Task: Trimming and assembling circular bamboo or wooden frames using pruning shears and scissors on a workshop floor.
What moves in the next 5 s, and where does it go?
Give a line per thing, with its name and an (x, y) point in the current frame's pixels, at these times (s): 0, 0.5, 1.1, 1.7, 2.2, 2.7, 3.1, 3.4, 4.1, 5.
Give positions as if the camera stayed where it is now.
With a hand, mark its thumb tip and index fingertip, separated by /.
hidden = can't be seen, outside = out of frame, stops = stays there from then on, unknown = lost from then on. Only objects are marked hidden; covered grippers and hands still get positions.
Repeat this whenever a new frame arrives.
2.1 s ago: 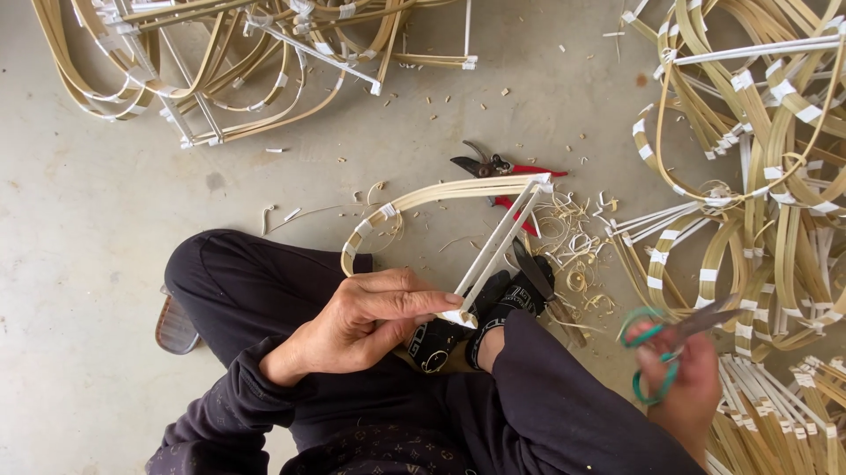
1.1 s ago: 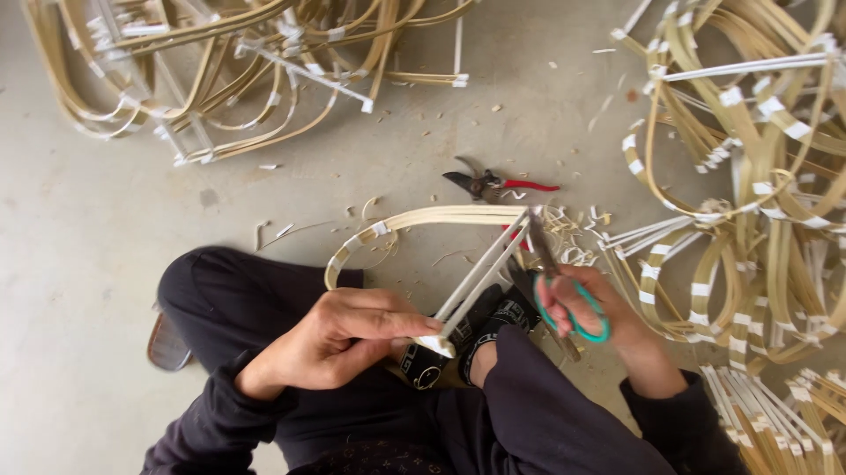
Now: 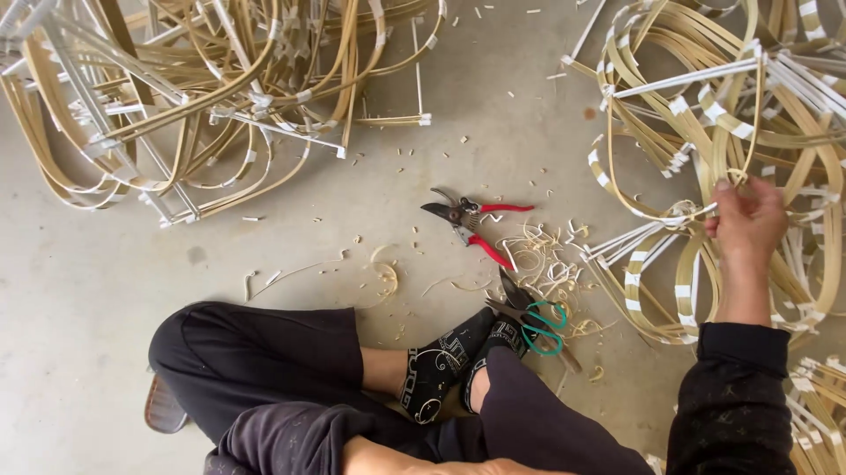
curved bamboo frame with white crossbars: (677, 142) (582, 126) (403, 246) (332, 410) (332, 426) (310, 431) (291, 431) (291, 436) (282, 445) (314, 433)
right hand: (723, 185)/(752, 178) (618, 208)/(617, 190) (477, 255)/(468, 232) (449, 255)/(445, 196) (447, 260)/(444, 258) (465, 312)/(469, 315) (434, 272)/(438, 281) (414, 273)/(419, 281) (454, 301)/(455, 303) (425, 306)/(425, 299)

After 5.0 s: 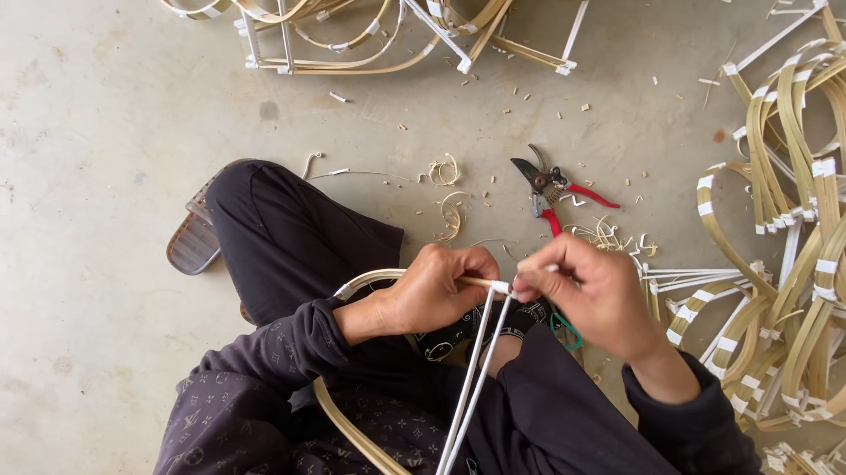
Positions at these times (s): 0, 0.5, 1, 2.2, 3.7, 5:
curved bamboo frame with white crossbars: (423, 369) (427, 377) (431, 355) (429, 344) (437, 336) (453, 364)
left hand: (487, 289)/(489, 281) (499, 308)/(503, 304) (487, 247)/(490, 243) (496, 249)/(513, 243) (491, 230)/(510, 219) (517, 265)/(535, 252)
right hand: (524, 280)/(525, 273) (563, 251)/(562, 263) (543, 278)/(543, 279) (521, 310)/(529, 302) (545, 298)/(539, 323) (556, 284)/(553, 274)

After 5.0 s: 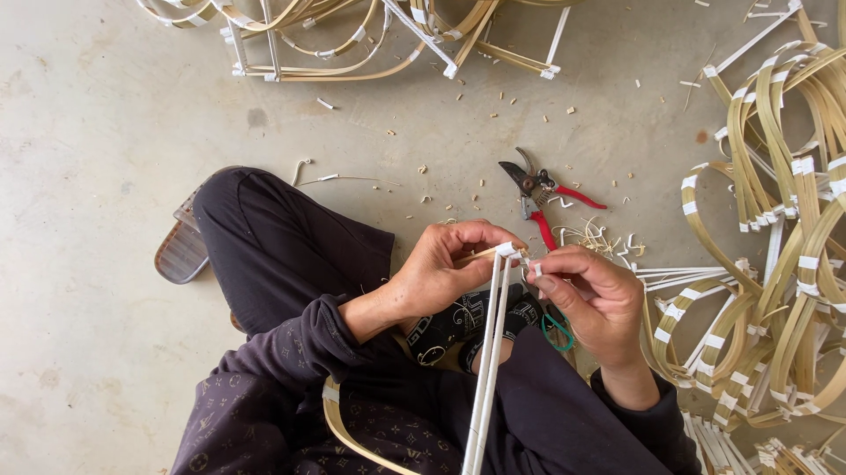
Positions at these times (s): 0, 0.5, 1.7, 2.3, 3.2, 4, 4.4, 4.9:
curved bamboo frame with white crossbars: (443, 363) (435, 371) (430, 364) (421, 368) stops
left hand: (504, 263)/(520, 249) (493, 279)/(514, 272) (495, 285)/(515, 276) (493, 291)/(512, 281) (485, 293)/(514, 282) (483, 286)/(508, 277) (484, 287)/(509, 277) (484, 283)/(499, 277)
right hand: (542, 280)/(539, 271) (528, 300)/(525, 289) (530, 290)/(534, 289) (528, 295)/(532, 294) (529, 296)/(528, 297) (524, 298)/(523, 292) (515, 294)/(517, 292) (497, 291)/(497, 262)

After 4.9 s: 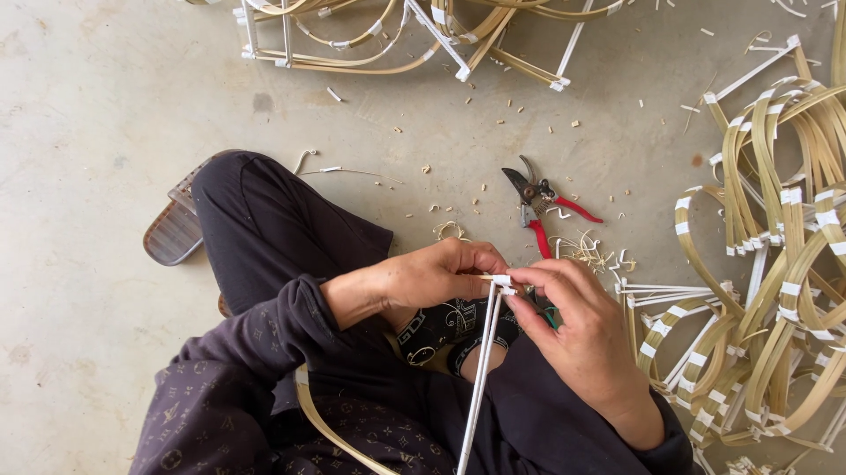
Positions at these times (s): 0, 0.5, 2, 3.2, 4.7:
left hand: (493, 290)/(509, 286) (495, 286)/(505, 282) (502, 277)/(522, 280) (502, 296)/(520, 296) (497, 302)/(497, 305)
right hand: (510, 299)/(514, 271) (506, 295)/(513, 284) (514, 288)/(532, 290) (518, 324)/(530, 310) (500, 297)/(495, 261)

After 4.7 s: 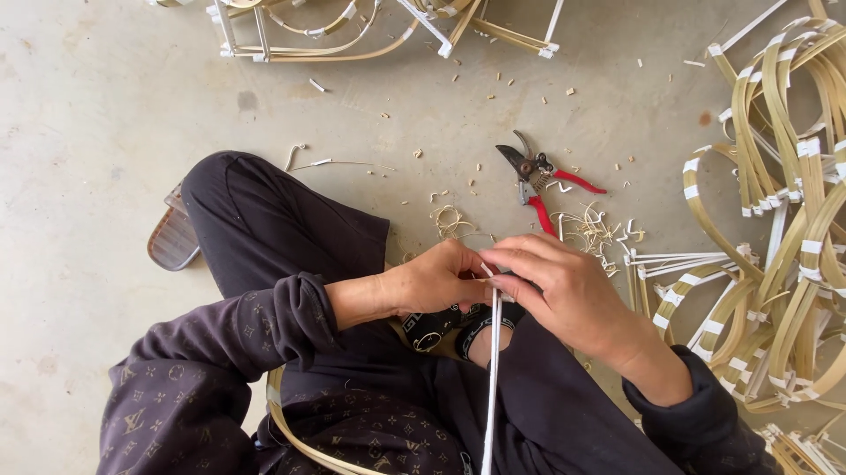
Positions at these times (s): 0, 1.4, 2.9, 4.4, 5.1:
curved bamboo frame with white crossbars: (423, 376) (403, 391) (434, 353) (411, 353) (431, 348)
left hand: (496, 293)/(497, 296) (472, 315)/(474, 310) (480, 257)/(507, 234) (496, 258)/(515, 239) (493, 252)/(508, 201)
right hand: (493, 287)/(485, 251) (489, 293)/(495, 295) (516, 250)/(531, 238) (513, 257)/(535, 250) (499, 241)/(530, 219)

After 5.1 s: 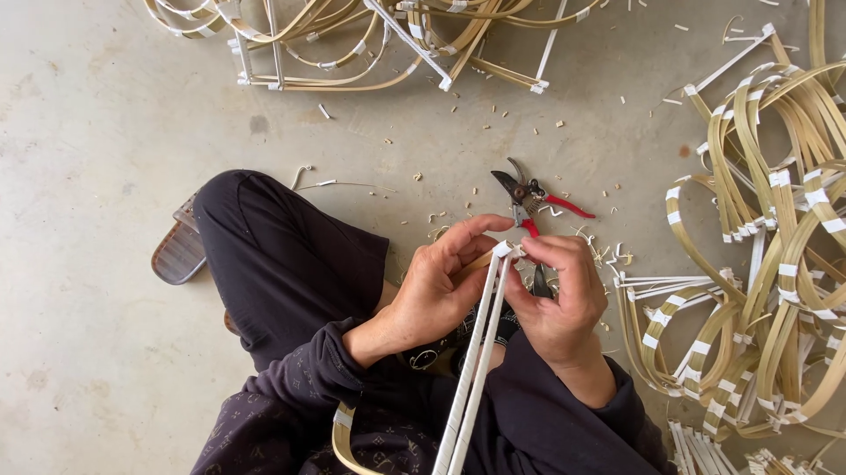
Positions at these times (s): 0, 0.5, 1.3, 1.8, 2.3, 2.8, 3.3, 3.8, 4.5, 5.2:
curved bamboo frame with white crossbars: (436, 363) (444, 370) (456, 135) (466, 157) (478, 153) (525, 175) (429, 155) (432, 155) (519, 196) (404, 288)
green-handled scissors: (571, 301) (571, 301) (571, 301) (571, 301) (569, 311) (568, 315) (603, 332) (584, 320) (610, 263) (607, 259)
left hand: (496, 269)/(510, 221) (504, 281)/(518, 232) (495, 238)/(513, 206) (486, 254)/(508, 229) (470, 213)/(480, 190) (488, 238)/(495, 218) (500, 213)/(498, 207) (505, 223)/(511, 215) (497, 229)/(504, 178) (472, 221)/(496, 206)
right hand: (501, 258)/(532, 238) (508, 271)/(540, 266) (544, 254)/(542, 245) (521, 239)/(527, 251) (552, 294)/(556, 292) (548, 327)/(558, 305) (541, 348)/(499, 321) (508, 321)/(509, 307) (580, 262)/(596, 263) (530, 338)/(554, 306)

